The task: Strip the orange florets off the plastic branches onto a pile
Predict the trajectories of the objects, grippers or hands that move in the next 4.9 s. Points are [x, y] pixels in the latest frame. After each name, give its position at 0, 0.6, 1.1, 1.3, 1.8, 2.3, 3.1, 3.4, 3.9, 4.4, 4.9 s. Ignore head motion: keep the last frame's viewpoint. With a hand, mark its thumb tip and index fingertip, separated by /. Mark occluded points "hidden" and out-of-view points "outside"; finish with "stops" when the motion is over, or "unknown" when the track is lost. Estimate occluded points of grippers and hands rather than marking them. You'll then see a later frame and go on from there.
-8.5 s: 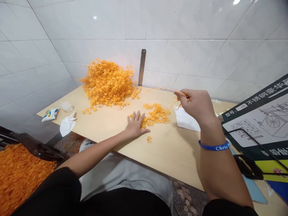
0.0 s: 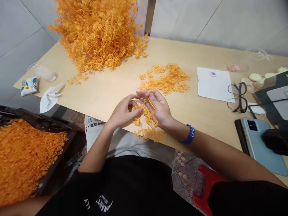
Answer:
orange plastic branch with florets: [146, 119] [138, 124] [134, 126] [136, 121] [137, 114] [149, 121] [144, 118] [142, 120] [140, 122] [148, 126] [135, 134]
right hand: [149, 91]/[146, 97] [132, 115]/[133, 114] [138, 122]/[148, 123] [136, 121]/[148, 122] [135, 114]/[147, 121] [135, 108]/[135, 110] [136, 110]/[141, 118] [135, 112]/[141, 119] [136, 118]/[142, 125] [136, 108]/[139, 116] [128, 131]/[138, 138]

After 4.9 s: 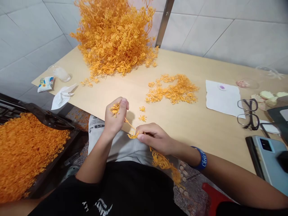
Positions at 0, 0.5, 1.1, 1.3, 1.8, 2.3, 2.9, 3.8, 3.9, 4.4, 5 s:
orange plastic branch with florets: [144, 139] [149, 135] [156, 125] [157, 126] [149, 126] [127, 174] [147, 128] [162, 139] [167, 138] [153, 134] [146, 119]
left hand: [126, 98]/[126, 110] [134, 94]/[130, 89] [136, 99]/[141, 95] [139, 98]/[140, 94] [147, 97]/[148, 92] [128, 89]/[125, 88] [140, 85]/[152, 88] [142, 97]/[142, 86] [143, 102]/[141, 87] [166, 99]/[165, 76] [153, 113]/[150, 107]
right hand: [137, 136]/[146, 143] [144, 124]/[147, 135] [154, 108]/[152, 119] [154, 109]/[151, 117] [145, 117]/[146, 123] [136, 171]/[145, 170] [155, 110]/[150, 115] [157, 106]/[157, 115] [161, 104]/[160, 113] [159, 105]/[156, 112] [160, 100]/[159, 99]

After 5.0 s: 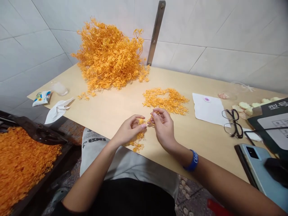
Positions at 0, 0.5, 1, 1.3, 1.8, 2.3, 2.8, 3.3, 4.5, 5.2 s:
orange plastic branch with florets: [140, 132] [132, 137] [133, 132] [131, 136] [131, 129] [133, 125] [130, 141] [129, 141] [184, 95] [171, 107]
left hand: [147, 126]/[145, 120] [138, 117]/[135, 120] [138, 117]/[135, 126] [128, 115]/[127, 125] [126, 112]/[126, 125] [130, 116]/[124, 123] [128, 113]/[126, 120] [125, 111]/[125, 118] [174, 94]/[176, 92] [174, 104]/[170, 105]
right hand: [152, 113]/[152, 112] [136, 133]/[137, 134] [141, 132]/[149, 139] [138, 144]/[149, 149] [140, 128]/[142, 135] [144, 122]/[144, 129] [135, 147]/[146, 155] [140, 150]/[147, 157] [181, 100]/[187, 106] [173, 107]/[177, 116]

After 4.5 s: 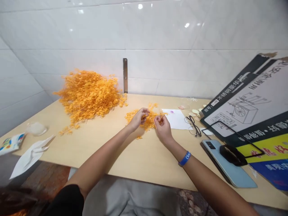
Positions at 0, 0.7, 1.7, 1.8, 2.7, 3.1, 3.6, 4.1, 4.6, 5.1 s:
orange plastic branch with florets: [154, 114] [148, 125] [148, 125] [149, 125] [152, 119] [152, 127] [147, 134] [154, 124] stops
left hand: [147, 115]/[148, 113] [150, 122]/[147, 123] [146, 116]/[140, 122] [148, 116]/[141, 123] [144, 119]/[148, 119] [151, 120]/[150, 122] [141, 111]/[139, 115] [150, 119]/[151, 122] [149, 119]/[147, 120] unknown
right hand: [154, 118]/[159, 122] [150, 125]/[155, 131] [151, 123]/[155, 132] [151, 123]/[155, 131] [153, 122]/[152, 125] [148, 124]/[151, 131] [147, 129]/[152, 136] [153, 121]/[152, 126] [152, 120]/[151, 126] [152, 119]/[151, 124]

